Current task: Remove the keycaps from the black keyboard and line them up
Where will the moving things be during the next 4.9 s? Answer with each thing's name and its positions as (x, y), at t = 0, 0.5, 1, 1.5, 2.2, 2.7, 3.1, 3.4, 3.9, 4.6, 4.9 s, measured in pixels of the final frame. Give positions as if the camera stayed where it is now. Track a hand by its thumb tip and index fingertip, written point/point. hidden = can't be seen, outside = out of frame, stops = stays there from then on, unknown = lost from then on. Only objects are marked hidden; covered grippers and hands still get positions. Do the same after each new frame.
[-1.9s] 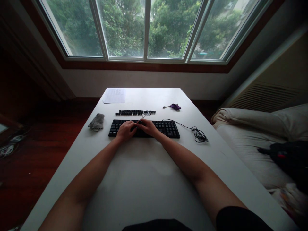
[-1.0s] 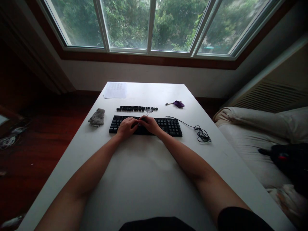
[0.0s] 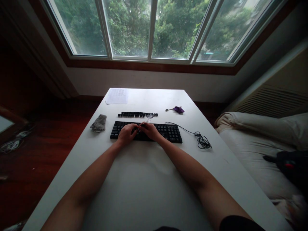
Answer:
wire keycap puller: (145, 121) (146, 120) (146, 119) (146, 121) (148, 114) (147, 113) (147, 113) (147, 113) (152, 112) (152, 114) (150, 115)
black keycap: hidden (139, 126) (138, 125) (138, 127) (147, 116) stops
left hand: (137, 131)/(138, 127) (136, 128)/(138, 126) (137, 127)/(137, 124) (137, 128)/(137, 125) (143, 140)/(143, 129) (142, 139)/(143, 128) (142, 139)/(143, 128) (142, 138)/(142, 128) (140, 136)/(141, 126) stops
right hand: (140, 128)/(139, 127) (141, 126)/(141, 126) (144, 124)/(142, 125) (140, 129)/(139, 126) (147, 117)/(147, 115) (147, 116)/(146, 114) (146, 117)/(146, 114) (146, 117)/(146, 114) (151, 114)/(150, 119) (150, 117)/(148, 116) (149, 118)/(147, 116)

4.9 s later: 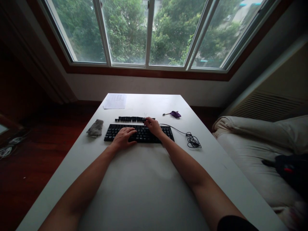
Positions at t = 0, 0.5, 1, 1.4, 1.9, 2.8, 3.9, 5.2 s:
wire keycap puller: (146, 119) (147, 121) (148, 121) (144, 123) (144, 125) (143, 125) (144, 125) (146, 119)
black keycap: hidden hidden hidden hidden (137, 131) (135, 131) (134, 130) (145, 120)
left hand: (136, 142)/(138, 132) (136, 141)/(138, 132) (136, 138)/(136, 131) (133, 134)/(134, 132) (133, 135)/(135, 131) (132, 132)/(134, 130) (133, 132)/(134, 128) (134, 135)/(136, 131)
right hand: (145, 122)/(144, 120) (147, 126)/(146, 124) (147, 124)/(146, 124) (139, 130)/(139, 128) (140, 130)/(140, 129) (142, 128)/(142, 128) (137, 133)/(135, 130) (146, 122)/(146, 120)

